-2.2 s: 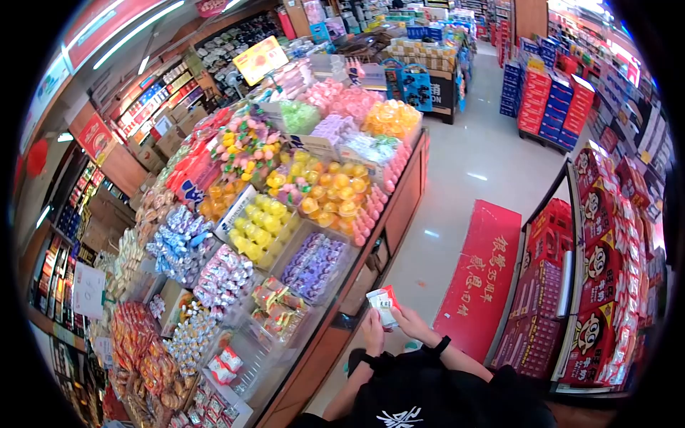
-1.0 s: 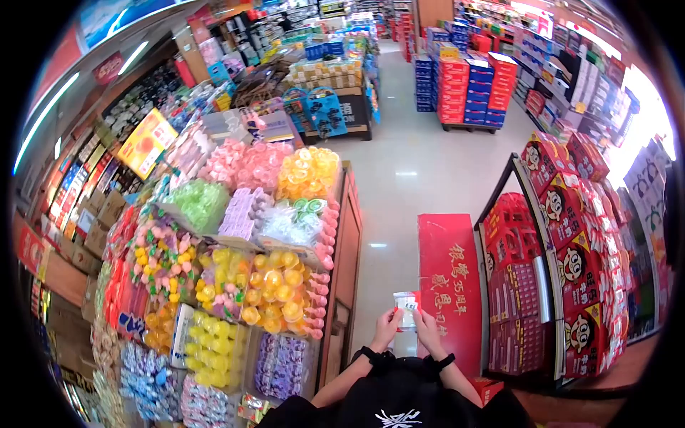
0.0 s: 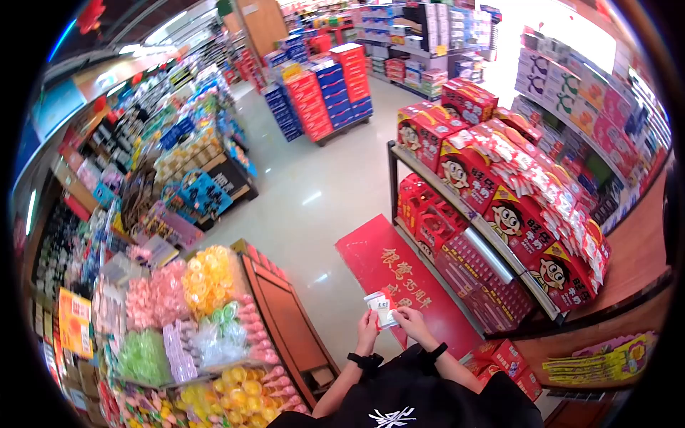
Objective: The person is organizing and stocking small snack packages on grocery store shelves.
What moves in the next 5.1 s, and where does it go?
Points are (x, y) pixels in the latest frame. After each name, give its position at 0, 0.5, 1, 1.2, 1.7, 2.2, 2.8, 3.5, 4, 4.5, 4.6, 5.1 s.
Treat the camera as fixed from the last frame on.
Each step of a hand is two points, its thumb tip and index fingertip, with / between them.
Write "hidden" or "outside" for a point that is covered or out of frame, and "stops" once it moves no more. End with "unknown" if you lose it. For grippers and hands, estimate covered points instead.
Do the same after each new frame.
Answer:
red and white snack packet: (381, 309) (416, 259) (424, 238) (424, 225) (429, 170) (450, 129) (462, 128) (464, 125) (464, 125) hidden hidden hidden
left hand: (374, 308)/(380, 309) (408, 259)/(412, 264) (416, 243)/(420, 248) (417, 227)/(421, 231) (419, 177)/(422, 178) (440, 125)/(444, 126) (454, 131)/(456, 122) (450, 191)/(453, 194) (468, 244)/(468, 248) (482, 313)/(479, 316) (481, 323)/(478, 327) (476, 381)/(472, 382)
right hand: (394, 311)/(393, 311) (424, 263)/(425, 270) (431, 241)/(430, 246) (427, 234)/(427, 237) (429, 178)/(430, 175) (444, 136)/(447, 132) (460, 137)/(452, 143) (451, 195)/(449, 197) (471, 251)/(469, 250) (473, 319)/(474, 317) (473, 331)/(474, 328) (463, 382)/(466, 379)

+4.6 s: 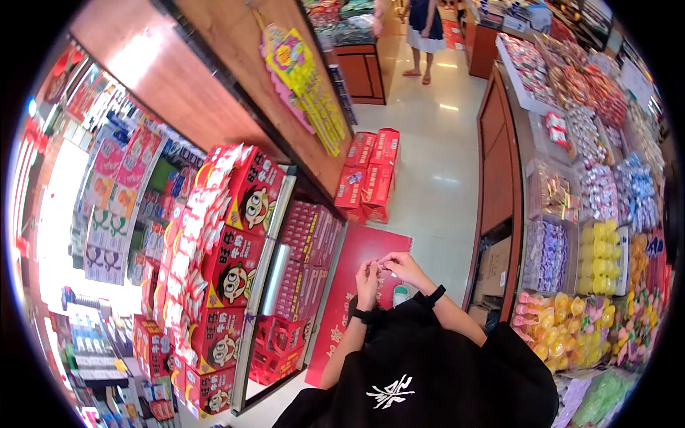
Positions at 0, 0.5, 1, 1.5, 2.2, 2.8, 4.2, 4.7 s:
left hand: (374, 259)/(378, 257) (423, 216)/(425, 217) (441, 162)/(443, 166) (446, 143)/(448, 149) (468, 134)/(469, 139) (519, 121)/(520, 125) (552, 132)/(551, 135) (553, 129)/(553, 131)
right hand: (385, 260)/(381, 260) (430, 226)/(426, 225) (444, 175)/(440, 175) (445, 158)/(442, 158) (469, 139)/(466, 139) (522, 123)/(519, 122) (553, 136)/(557, 146) (555, 123)/(559, 136)

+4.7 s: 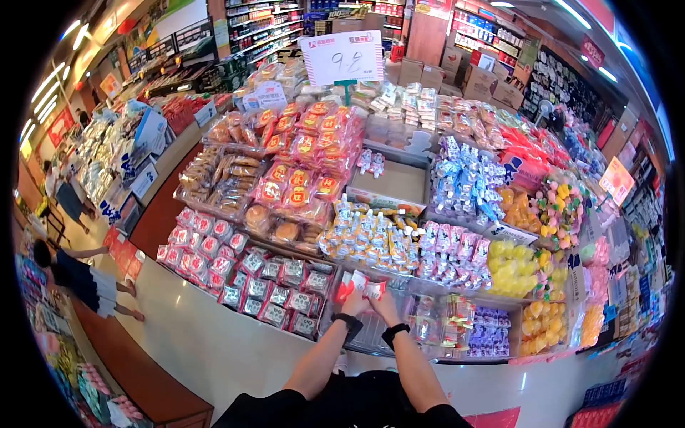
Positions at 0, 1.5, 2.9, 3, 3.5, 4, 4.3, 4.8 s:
red and white snack packet: (351, 286) (491, 406) (545, 412) (547, 411) (548, 416) (547, 426) outside outside
left hand: (369, 297)/(367, 293) (487, 398)/(477, 404) (548, 407)/(540, 411) (549, 406)/(542, 409) (550, 413)/(544, 416) (550, 423)/(544, 424) outside outside
right hand: (366, 293)/(378, 287) (493, 408)/(493, 403) (541, 413)/(539, 412) (545, 412)/(542, 411) (546, 419)/(542, 418) (547, 427)/(544, 426) outside outside

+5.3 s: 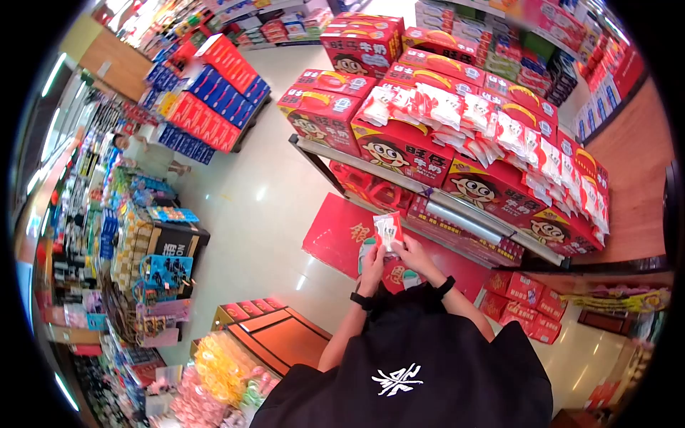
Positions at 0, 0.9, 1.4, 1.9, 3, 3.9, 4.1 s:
red and white snack packet: (389, 232) (355, 116) (374, 94) (373, 92) hidden hidden hidden
left hand: (382, 242)/(388, 242) (339, 126)/(347, 121) (361, 105)/(365, 93) (365, 105)/(365, 91) (479, 299)/(477, 300) (510, 370)/(506, 369) (522, 383)/(517, 383)
right hand: (393, 241)/(393, 239) (354, 137)/(357, 130) (379, 109)/(388, 112) (380, 157)/(382, 161) (477, 310)/(475, 305) (503, 379)/(505, 374) (514, 391)/(515, 387)

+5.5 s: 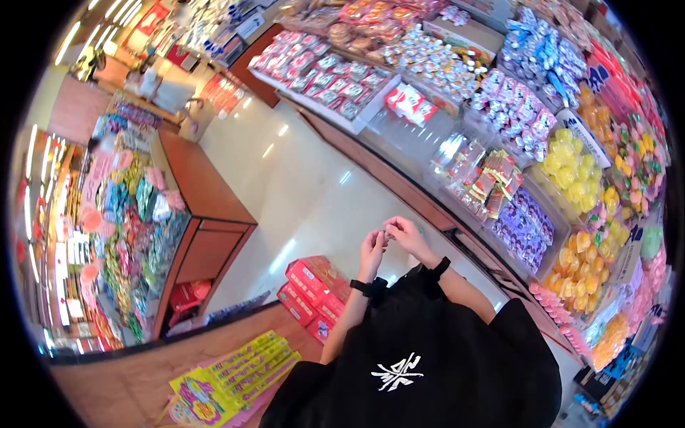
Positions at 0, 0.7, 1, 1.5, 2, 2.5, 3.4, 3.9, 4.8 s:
red and white snack packet: (404, 100) (404, 100) (404, 100) (409, 98) (412, 87) (424, 120) (475, 216) (490, 289) (508, 359)
left hand: (382, 230)/(386, 229) (405, 152)/(408, 152) (399, 99)/(403, 100) (405, 95)/(399, 90) (400, 80)/(403, 84) (414, 112)/(415, 119) (476, 204)/(472, 215) (494, 289)/(489, 293) (518, 361)/(509, 360)
right hand: (389, 223)/(385, 223) (409, 151)/(405, 149) (405, 99)/(402, 99) (404, 97)/(420, 101) (402, 84)/(411, 82) (418, 109)/(433, 112) (478, 220)/(480, 219) (490, 299)/(493, 295) (507, 370)/(506, 367)

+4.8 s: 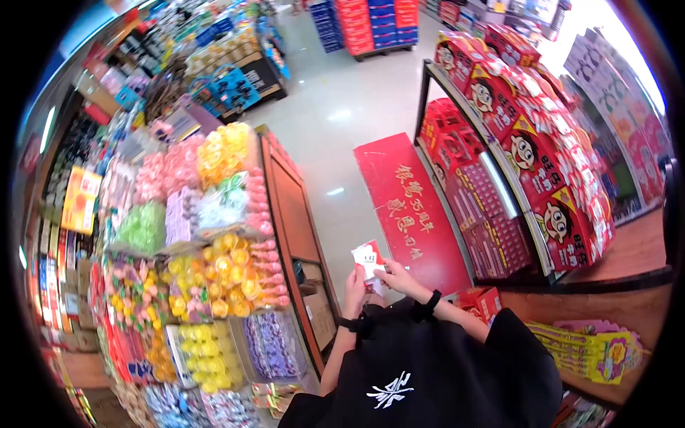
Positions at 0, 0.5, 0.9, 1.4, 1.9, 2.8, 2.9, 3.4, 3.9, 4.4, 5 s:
red and white snack packet: (368, 260) (375, 195) (406, 169) (451, 120) (477, 106) (492, 48) (495, 50) (501, 53) (510, 56) (510, 56) hidden
left hand: (360, 265)/(369, 265) (367, 202)/(373, 205) (398, 177)/(401, 180) (442, 130)/(444, 129) (470, 113)/(470, 113) (483, 48)/(486, 48) (486, 48)/(488, 48) (495, 53)/(497, 52) (489, 97)/(487, 101) (508, 170)/(504, 173) (481, 260)/(476, 263)
right hand: (376, 268)/(375, 264) (380, 207)/(381, 202) (406, 184)/(407, 180) (451, 137)/(451, 131) (479, 121)/(478, 125) (493, 55)/(488, 59) (495, 56)/(488, 60) (491, 67)/(485, 71) (496, 109)/(493, 111) (502, 176)/(501, 176) (472, 262)/(474, 261)

